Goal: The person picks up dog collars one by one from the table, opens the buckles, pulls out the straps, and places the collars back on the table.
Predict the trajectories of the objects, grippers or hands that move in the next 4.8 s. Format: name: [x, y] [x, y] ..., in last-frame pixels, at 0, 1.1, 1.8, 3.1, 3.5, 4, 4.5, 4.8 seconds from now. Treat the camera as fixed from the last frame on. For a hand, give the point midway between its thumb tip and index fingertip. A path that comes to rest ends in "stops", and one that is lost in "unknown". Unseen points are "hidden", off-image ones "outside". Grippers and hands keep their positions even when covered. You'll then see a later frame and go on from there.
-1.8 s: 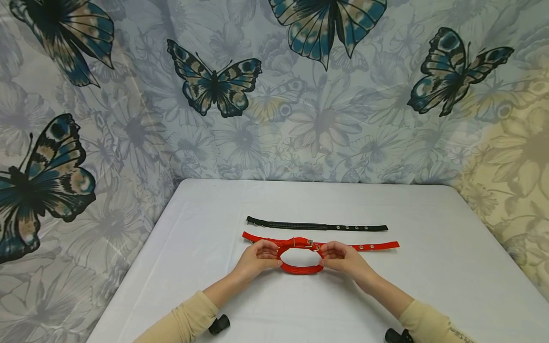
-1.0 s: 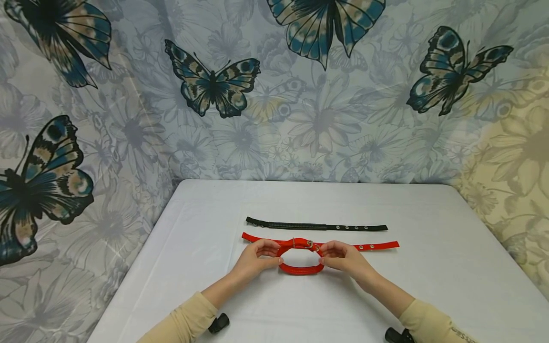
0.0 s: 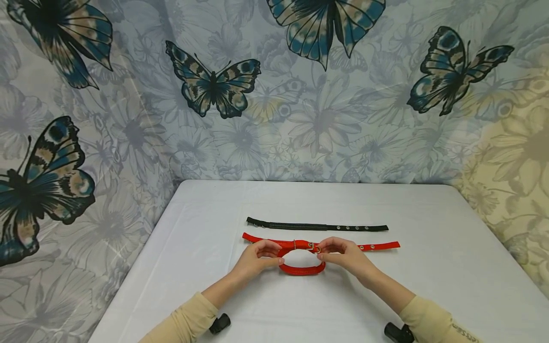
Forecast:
left hand: [289, 255] [293, 251] [300, 248] [310, 248] stops
right hand: [326, 252] [322, 250] [320, 250] [311, 249] stops

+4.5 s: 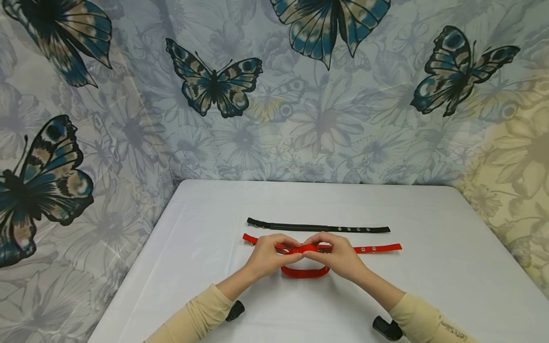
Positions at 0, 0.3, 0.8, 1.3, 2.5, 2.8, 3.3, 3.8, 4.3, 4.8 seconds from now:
red dog collar: [305, 273] [305, 274] [304, 274] [305, 273] [304, 288] [303, 291] [300, 291] [300, 291] [299, 293] [301, 296]
right hand: [311, 251] [312, 250] [312, 247] [312, 248] [321, 232] [319, 233] [316, 234] [317, 234] [315, 235] [314, 245]

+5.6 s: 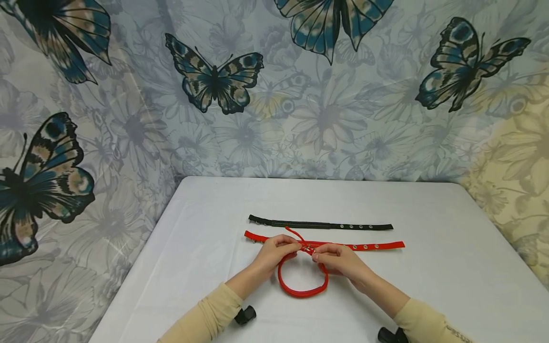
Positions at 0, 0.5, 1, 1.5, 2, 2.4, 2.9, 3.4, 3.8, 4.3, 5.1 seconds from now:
red dog collar: [304, 293] [306, 296] [307, 297] [307, 294] [307, 293] [307, 295] [309, 296] [309, 296] [310, 299] stops

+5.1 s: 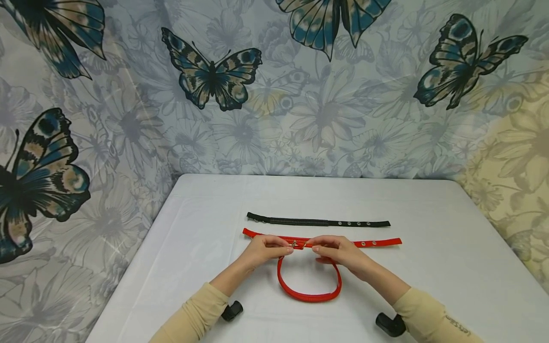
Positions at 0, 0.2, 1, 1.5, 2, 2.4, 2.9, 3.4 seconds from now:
red dog collar: [311, 298] [311, 299] [313, 300] [314, 302] [315, 291] [318, 277] [324, 270] [326, 270]
left hand: [298, 250] [299, 250] [300, 253] [298, 250] [282, 249] [273, 245] [262, 261] [263, 261]
right hand: [317, 248] [317, 248] [316, 249] [319, 251] [351, 242] [382, 244] [397, 266] [397, 270]

